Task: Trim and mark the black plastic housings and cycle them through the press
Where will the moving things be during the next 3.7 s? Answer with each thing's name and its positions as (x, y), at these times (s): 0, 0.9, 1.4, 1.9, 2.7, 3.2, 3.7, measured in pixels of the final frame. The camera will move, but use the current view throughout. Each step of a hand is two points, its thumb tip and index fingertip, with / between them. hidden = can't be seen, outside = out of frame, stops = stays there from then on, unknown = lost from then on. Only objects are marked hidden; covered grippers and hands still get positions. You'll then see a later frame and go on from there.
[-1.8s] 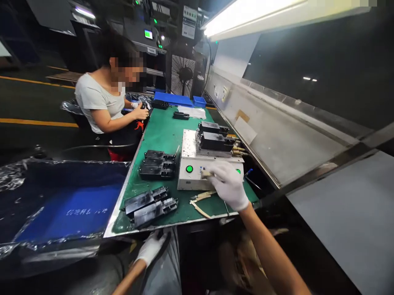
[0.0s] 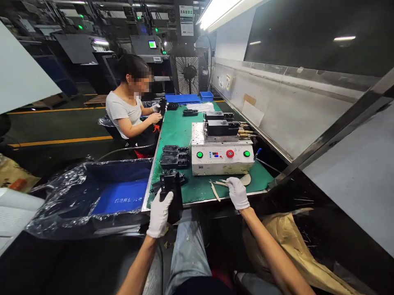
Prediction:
black plastic housing: (172, 195) (174, 200) (185, 207) (196, 215) (210, 263) hidden hidden
small metal trimming knife: (223, 184) (207, 241) (220, 238) (224, 248) (248, 212) (238, 232) (236, 234)
left hand: (171, 190)/(168, 184) (168, 201)/(168, 189) (176, 203)/(185, 195) (192, 204)/(207, 207) (207, 231)/(219, 238) unknown
right hand: (229, 184)/(225, 182) (206, 240)/(199, 244) (223, 238)/(215, 236) (227, 248)/(229, 257) (251, 217)/(248, 220) (241, 234)/(230, 234) (236, 232)/(226, 238)

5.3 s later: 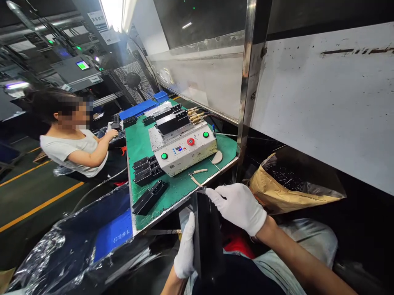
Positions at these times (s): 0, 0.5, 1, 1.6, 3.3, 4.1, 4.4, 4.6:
black plastic housing: (207, 234) (203, 224) (193, 205) (179, 189) (166, 202) stops
black plastic housing: (150, 197) (150, 197) (150, 197) (150, 197) (155, 198) (177, 202) (188, 210) (193, 218)
small metal trimming knife: (206, 191) (203, 209) (205, 235) (214, 221) (190, 223) (203, 220) (208, 218) (211, 211)
left hand: (192, 212)/(201, 205) (190, 205)/(201, 201) (178, 194)/(187, 190) (182, 194)/(175, 185) (142, 203)/(149, 189) (163, 196)/(178, 190) (177, 199)/(188, 199) (185, 204)/(196, 206)
right hand: (207, 189)/(220, 205) (203, 205)/(215, 214) (204, 232)/(218, 242) (215, 219)/(211, 238) (191, 221)/(187, 228) (204, 217)/(205, 218) (210, 216)/(210, 216) (214, 210)/(213, 209)

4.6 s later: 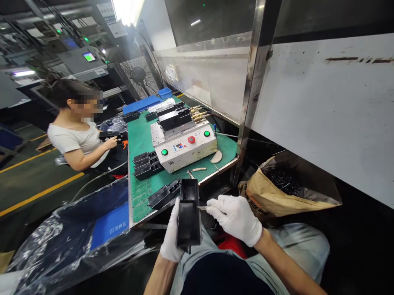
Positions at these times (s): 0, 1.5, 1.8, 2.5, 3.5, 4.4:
black plastic housing: (189, 214) (196, 215) (194, 206) (193, 219) (193, 213) (151, 184)
small metal trimming knife: (207, 208) (204, 196) (208, 197) (204, 184) (194, 205) (218, 207)
left hand: (182, 200)/(193, 203) (193, 211)/(193, 200) (199, 214)/(189, 199) (183, 200)/(197, 205) (181, 195)/(192, 191) (151, 179)/(146, 176)
right hand: (209, 208)/(209, 206) (206, 197)/(200, 209) (209, 195)/(199, 202) (206, 182)/(211, 198) (193, 205)/(205, 212) (218, 211)/(213, 217)

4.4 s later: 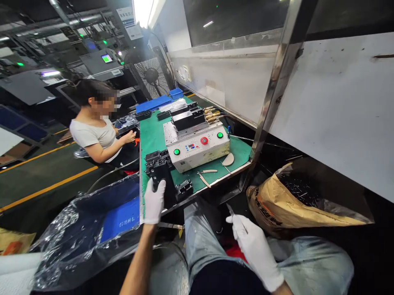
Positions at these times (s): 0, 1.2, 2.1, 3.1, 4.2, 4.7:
black plastic housing: (164, 184) hidden (208, 215) (206, 218) (186, 194) (184, 194)
small metal trimming knife: (231, 212) hidden (217, 183) hidden hidden hidden
blue marker pen: (229, 129) (228, 125) (205, 170) (196, 193) (194, 246) (211, 238)
right hand: (232, 217)/(226, 222) (228, 126)/(230, 133) (212, 167)/(216, 176) (204, 189)/(208, 201) (204, 243)/(189, 234) (219, 236)/(207, 231)

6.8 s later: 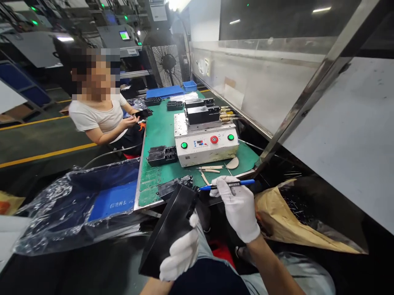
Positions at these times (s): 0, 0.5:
left hand: (182, 198)/(191, 223) (185, 210)/(194, 234)

